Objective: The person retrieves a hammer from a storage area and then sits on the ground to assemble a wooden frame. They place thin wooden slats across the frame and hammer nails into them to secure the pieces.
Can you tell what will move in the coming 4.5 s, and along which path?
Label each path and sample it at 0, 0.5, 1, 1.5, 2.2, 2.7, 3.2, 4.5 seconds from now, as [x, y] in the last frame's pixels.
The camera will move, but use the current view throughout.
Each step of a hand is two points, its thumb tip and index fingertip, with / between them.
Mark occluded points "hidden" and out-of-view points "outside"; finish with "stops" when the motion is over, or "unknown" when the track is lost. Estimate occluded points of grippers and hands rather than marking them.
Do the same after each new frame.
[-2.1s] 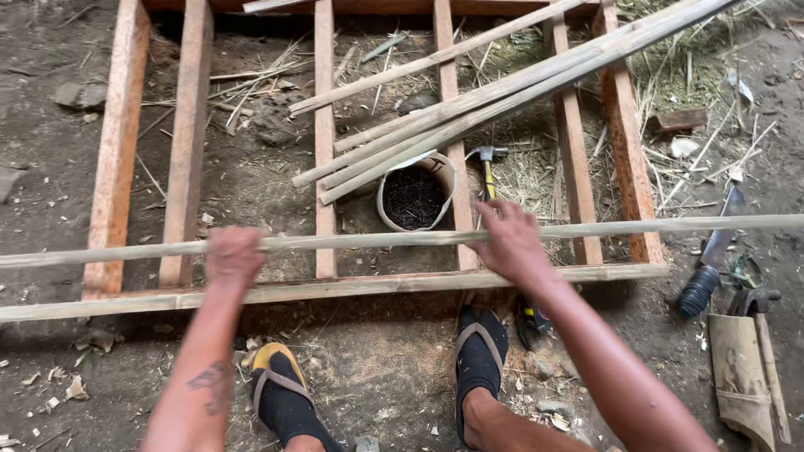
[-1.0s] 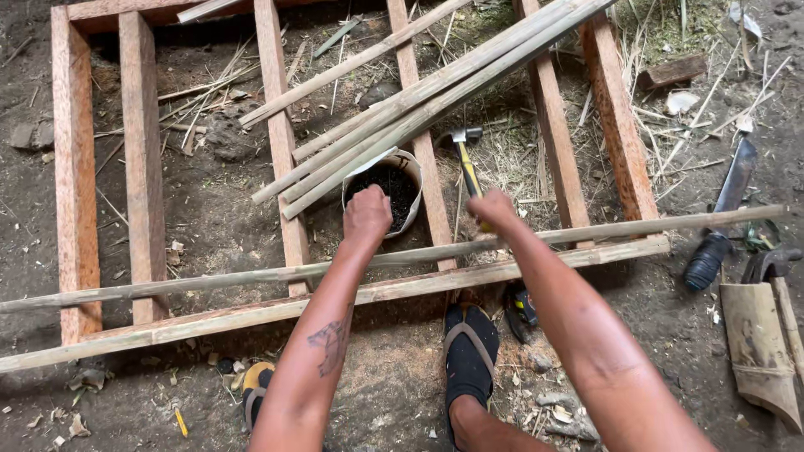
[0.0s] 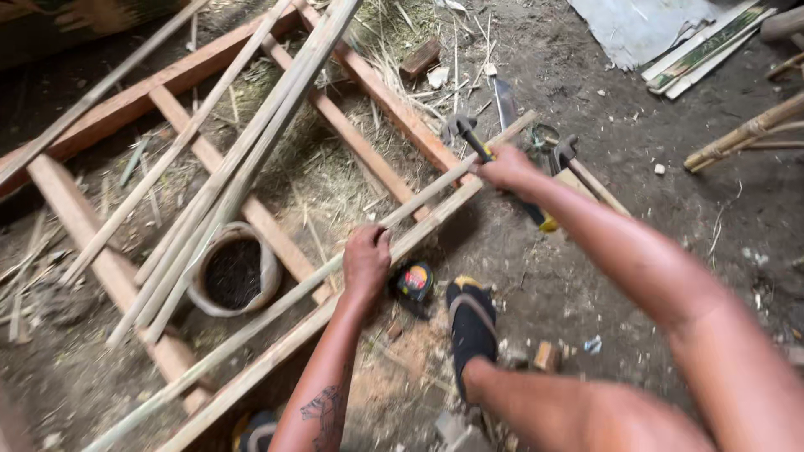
claw hammer with yellow and black handle: [490, 158] [485, 158] [497, 146] [489, 167] [487, 170] [508, 168] [496, 182] [519, 192]
long thin bamboo slat: [314, 281] [313, 306] [309, 313] [315, 301] [327, 294] [335, 288] [334, 288] [322, 291]
left hand: [386, 231]/[385, 230] [348, 246]/[345, 255] [360, 254]/[364, 254] [433, 194]/[435, 188] [452, 169]/[451, 170] [462, 181]/[463, 176] [461, 186]/[461, 182] [447, 183]/[450, 173]
right hand: [471, 171]/[478, 170] [479, 164]/[485, 161] [484, 158]/[492, 154] [469, 177]/[477, 171] [469, 177]/[476, 173] [512, 194]/[511, 205] [509, 209]/[507, 224] [513, 210]/[510, 221]

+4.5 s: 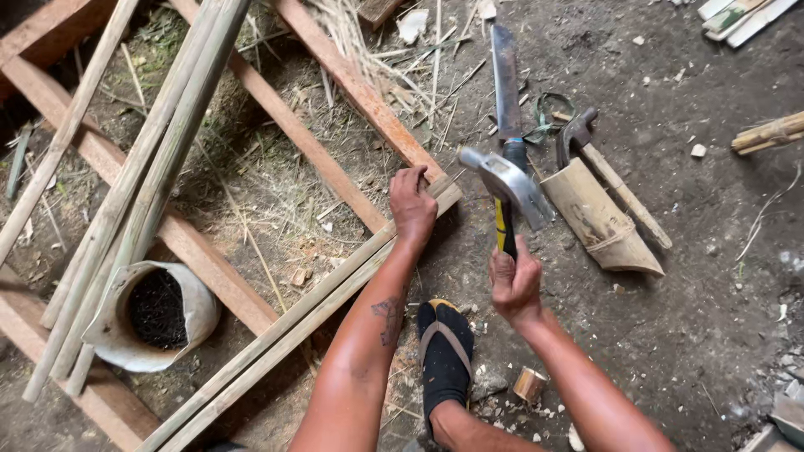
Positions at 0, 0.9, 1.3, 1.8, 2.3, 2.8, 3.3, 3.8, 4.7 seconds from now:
claw hammer with yellow and black handle: [505, 222] [235, 328] [265, 317] [409, 270] [437, 262] [417, 262] [426, 259] [449, 267] [418, 264]
long thin bamboo slat: [254, 350] outside outside [184, 408] [218, 377] [213, 375] [213, 382] [213, 388] [200, 394]
left hand: [419, 186]/[424, 171] [168, 313]/[169, 309] [142, 325]/[143, 324] [353, 237]/[352, 232] [374, 231]/[376, 227] [381, 235]/[381, 233] [388, 251]/[369, 235] [384, 274]/[359, 240] [381, 270]/[355, 236]
right hand: [495, 246]/[492, 250] [255, 344]/[287, 341] [288, 336]/[321, 333] [422, 300]/[436, 304] [448, 288]/[457, 297] [433, 290]/[440, 302] [440, 288]/[453, 296] [445, 300]/[452, 297] [432, 286]/[444, 287]

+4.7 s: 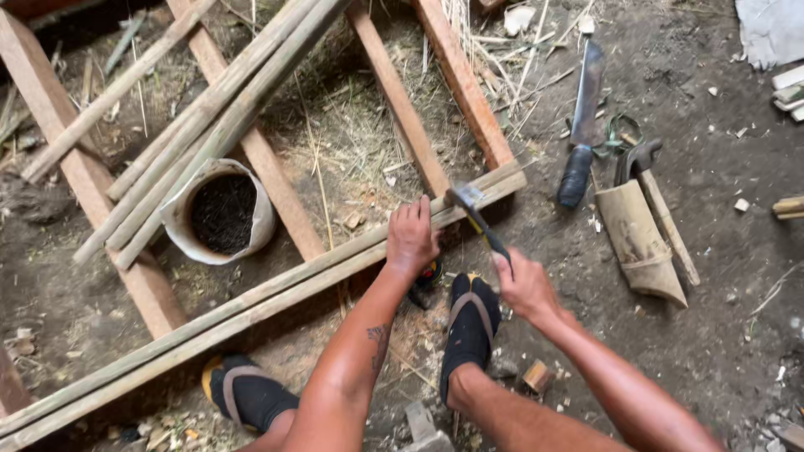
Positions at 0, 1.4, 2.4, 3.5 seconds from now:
claw hammer with yellow and black handle: [485, 230] [292, 276] [352, 295] [358, 287]
long thin bamboo slat: [251, 298] [168, 340] [177, 337] [172, 335]
left hand: [440, 231]/[427, 192] [222, 220]/[226, 217] [311, 267]/[310, 263] [320, 274]/[304, 262]
right hand: [495, 252]/[502, 258] [310, 310]/[331, 327] [367, 327]/[387, 340] [368, 319]/[381, 327]

